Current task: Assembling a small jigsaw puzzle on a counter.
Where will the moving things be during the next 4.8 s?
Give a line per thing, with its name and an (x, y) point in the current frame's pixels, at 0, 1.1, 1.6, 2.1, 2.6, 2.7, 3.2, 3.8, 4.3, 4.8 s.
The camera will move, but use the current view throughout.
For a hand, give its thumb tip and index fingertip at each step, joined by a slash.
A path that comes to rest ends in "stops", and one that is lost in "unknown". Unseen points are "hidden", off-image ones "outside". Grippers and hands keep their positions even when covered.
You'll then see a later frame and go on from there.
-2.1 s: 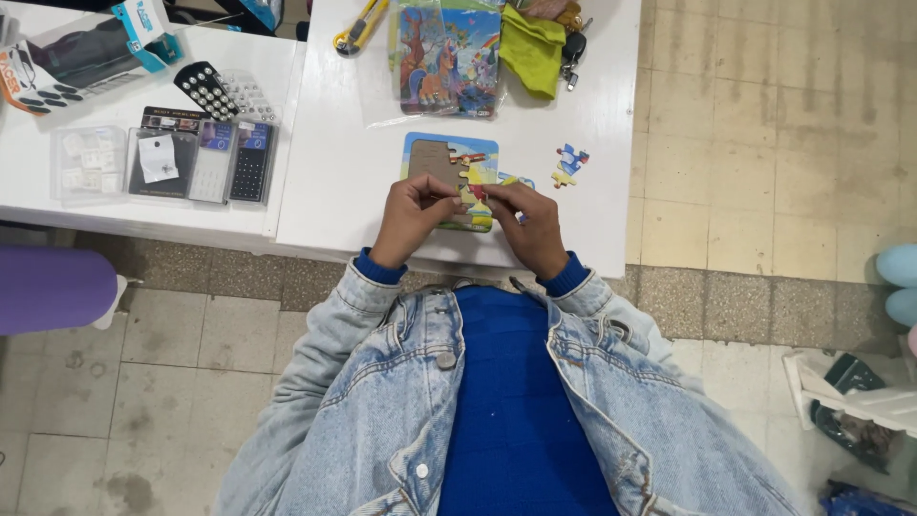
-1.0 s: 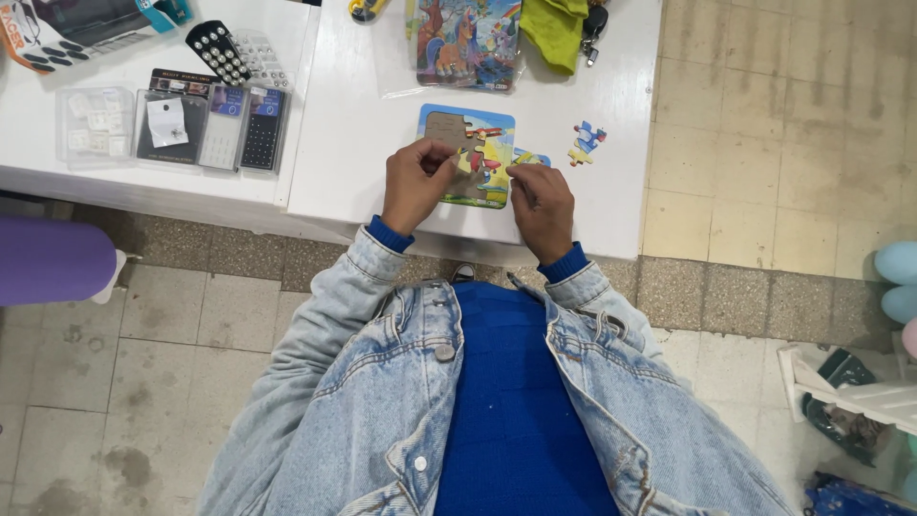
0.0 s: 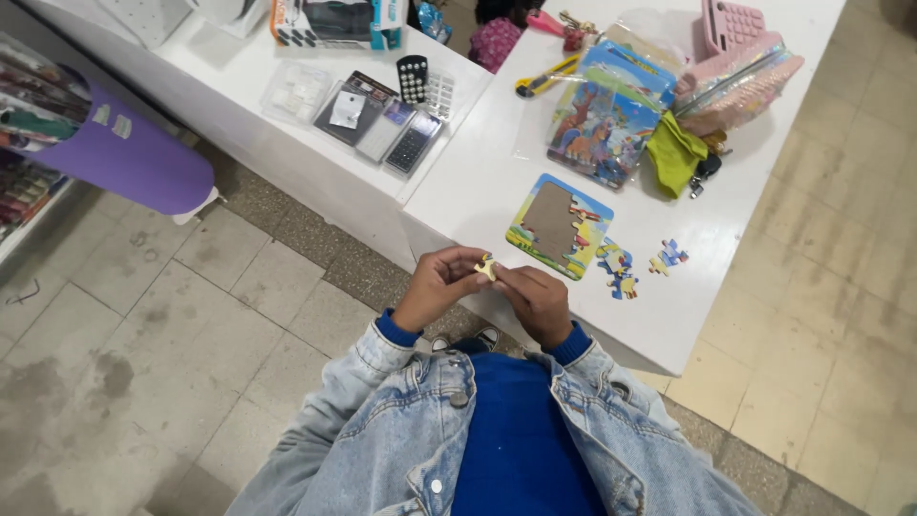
yellow and red jigsaw piece: (487, 268) (467, 301) (444, 295) (469, 265) (490, 264) (491, 263) (504, 251) (504, 262) (504, 267) (502, 272)
left hand: (488, 279)/(489, 254) (460, 298)/(462, 285) (437, 298)/(434, 287) (461, 262)/(462, 257) (477, 258)/(478, 251) (480, 258)/(482, 245) (499, 251)/(502, 232) (502, 270)/(501, 251) (494, 264)/(494, 252) (492, 272)/(488, 260)
right hand: (496, 282)/(494, 265) (476, 302)/(471, 287) (453, 298)/(447, 279) (475, 275)/(476, 246) (485, 275)/(493, 244) (488, 273)/(496, 243) (503, 263)/(510, 238) (508, 269)/(509, 257) (515, 273)/(512, 257) (513, 285)/(509, 262)

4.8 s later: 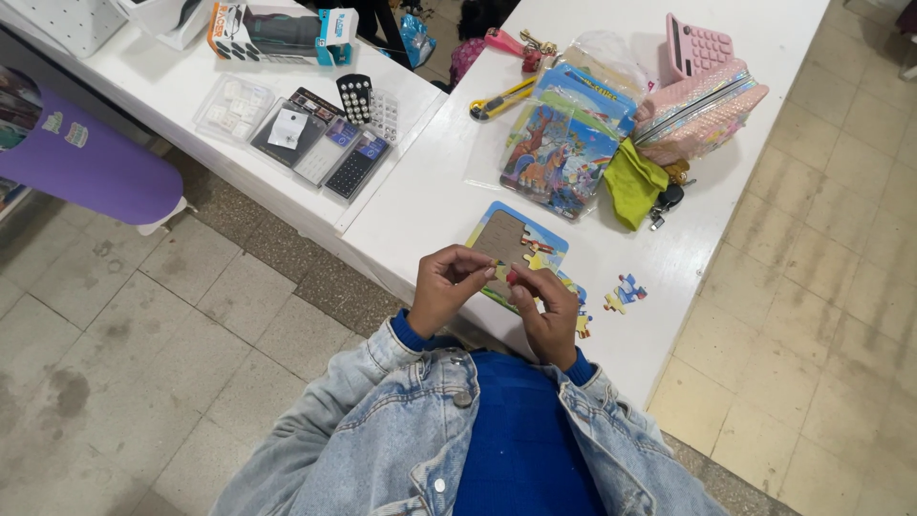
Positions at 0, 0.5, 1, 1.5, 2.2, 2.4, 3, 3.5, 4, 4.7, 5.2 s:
left hand: (496, 273)/(491, 261) (496, 281)/(493, 266) (492, 279)/(493, 266) (490, 277)/(492, 263) (496, 278)/(488, 260) (492, 280)/(484, 263) (499, 280)/(489, 268) (492, 288)/(482, 279) (494, 283)/(486, 267) stops
right hand: (519, 285)/(514, 262) (513, 281)/(506, 270) (517, 280)/(507, 297) (495, 292)/(504, 276) (486, 299)/(499, 264) (492, 292)/(499, 265) (496, 290)/(495, 274) (501, 290)/(503, 267) (494, 293)/(504, 267) (496, 289)/(509, 266) (494, 289)/(504, 262)

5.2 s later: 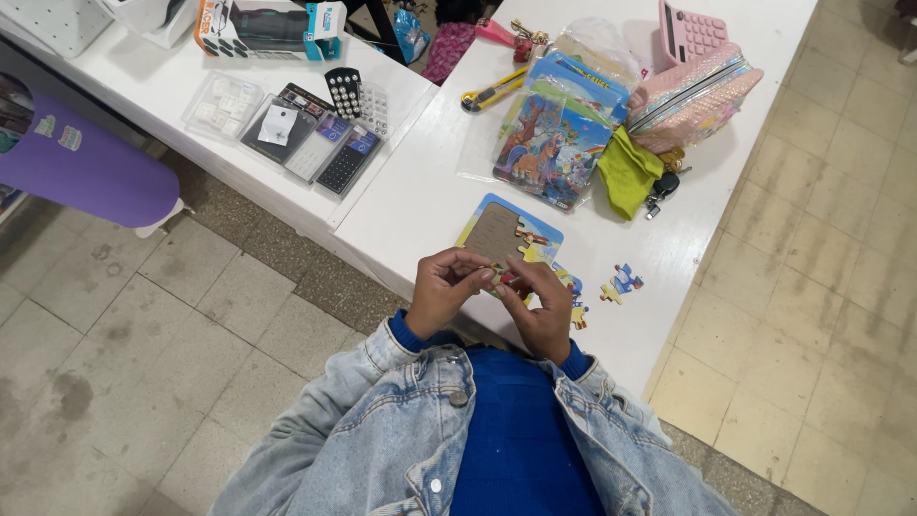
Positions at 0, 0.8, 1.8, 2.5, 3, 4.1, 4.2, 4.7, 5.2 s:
yellow and red jigsaw piece: (500, 277) (525, 256) (615, 253) (615, 253) (615, 253) hidden hidden (625, 259) (649, 242)
blue and yellow jigsaw piece: (620, 282) (620, 282) (620, 282) (627, 273) (634, 284) (596, 274) (589, 276) (557, 251) (547, 254)
left hand: (493, 274)/(489, 262) (516, 260)/(517, 251) (594, 260)/(614, 231) (577, 268)/(587, 263) (586, 253)/(598, 251) (599, 283)/(600, 264) (596, 275)/(594, 259) (561, 251)/(571, 239) (548, 247)/(558, 222)
right hand: (497, 284)/(506, 256) (538, 264)/(538, 248) (624, 289)/(621, 282) (616, 290)/(646, 264) (617, 296)/(650, 270) (599, 271)/(607, 263) (616, 260)/(609, 261) (604, 281)/(610, 269) (613, 266)/(617, 253)

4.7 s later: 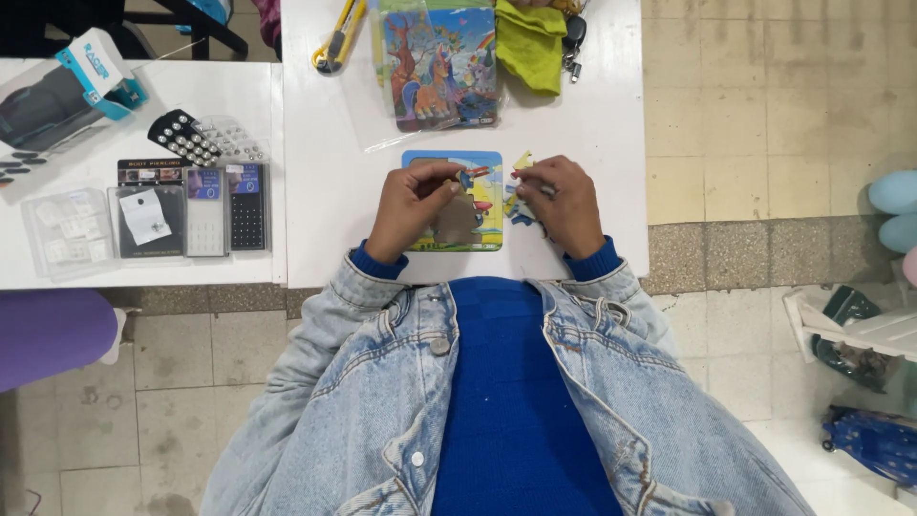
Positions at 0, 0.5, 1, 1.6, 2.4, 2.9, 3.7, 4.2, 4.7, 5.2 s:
yellow and red jigsaw piece: (523, 165) (537, 138) stops
left hand: (457, 188)/(462, 168) (445, 188)/(443, 156) (446, 200)/(447, 179) (457, 206)/(457, 197) (434, 194)/(431, 187) (434, 190)/(431, 187) (455, 203)/(452, 196) (434, 188)/(439, 180) (440, 187)/(443, 182) (441, 197)/(454, 191)
right hand: (516, 191)/(516, 176) (517, 173)/(515, 158) (472, 194)/(463, 176) (468, 187)/(457, 176) (483, 203)/(477, 190) (482, 202)/(475, 189) (466, 184)/(455, 166) (470, 207)/(463, 188) stops

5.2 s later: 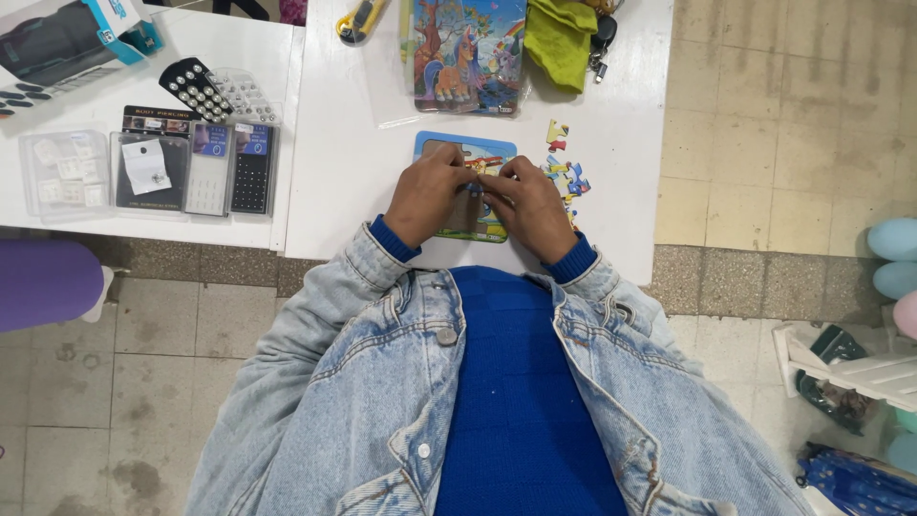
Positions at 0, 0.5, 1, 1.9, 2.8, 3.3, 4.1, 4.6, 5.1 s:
blue and yellow jigsaw piece: (476, 176) (479, 177) (482, 175) (494, 158) (498, 128) stops
left hand: (461, 182)/(474, 178) (458, 173)/(469, 171) (460, 173)/(471, 170) (474, 182)/(476, 166) (482, 170)/(495, 149) (473, 167)/(488, 145) (488, 205)/(493, 170) (496, 228)/(497, 180) (489, 241)/(497, 180)
right hand: (487, 196)/(480, 179) (489, 195)/(485, 173) (491, 193)/(483, 179) (497, 189)/(492, 177) (484, 231)/(490, 177) (476, 238)/(497, 177) (479, 223)/(499, 172) (487, 215)/(500, 176) (488, 211)/(499, 173)

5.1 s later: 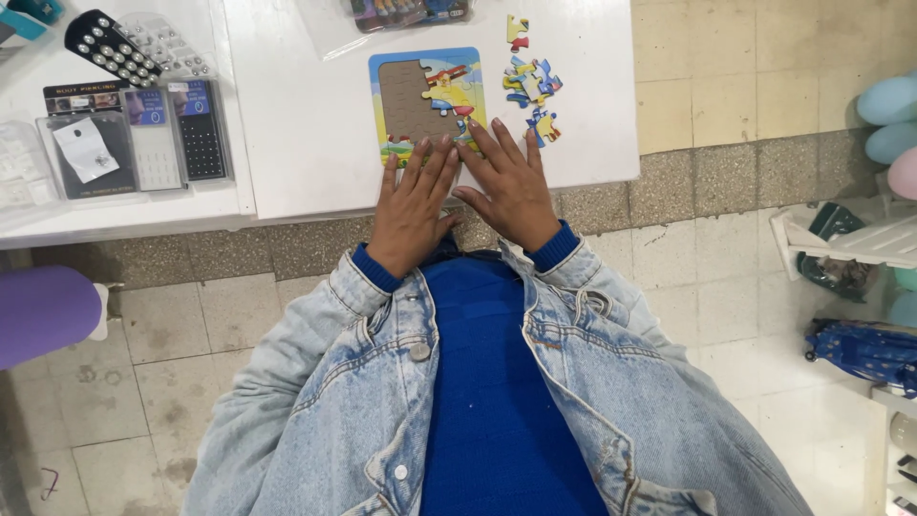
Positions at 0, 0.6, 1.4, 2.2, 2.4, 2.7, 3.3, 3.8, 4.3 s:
green and blue jigsaw piece: (519, 73) (519, 73) (506, 116) (391, 189) (384, 184) (377, 183) (370, 177) (389, 179) (411, 163)
left hand: (460, 218)/(457, 152) (454, 223)/(451, 152) (459, 211)/(447, 153) (377, 163)/(386, 142) (393, 171)/(393, 153) (394, 170)/(398, 160) (391, 166)/(397, 161) (398, 165)/(398, 160) (427, 152)/(432, 131)
right hand: (451, 191)/(458, 144) (520, 113)/(530, 79) (516, 88)/(519, 83) (433, 142)/(419, 134) (428, 137)/(414, 125) (424, 132)/(414, 121) (411, 145)/(405, 135) (443, 146)/(434, 123) (461, 159)/(455, 147)

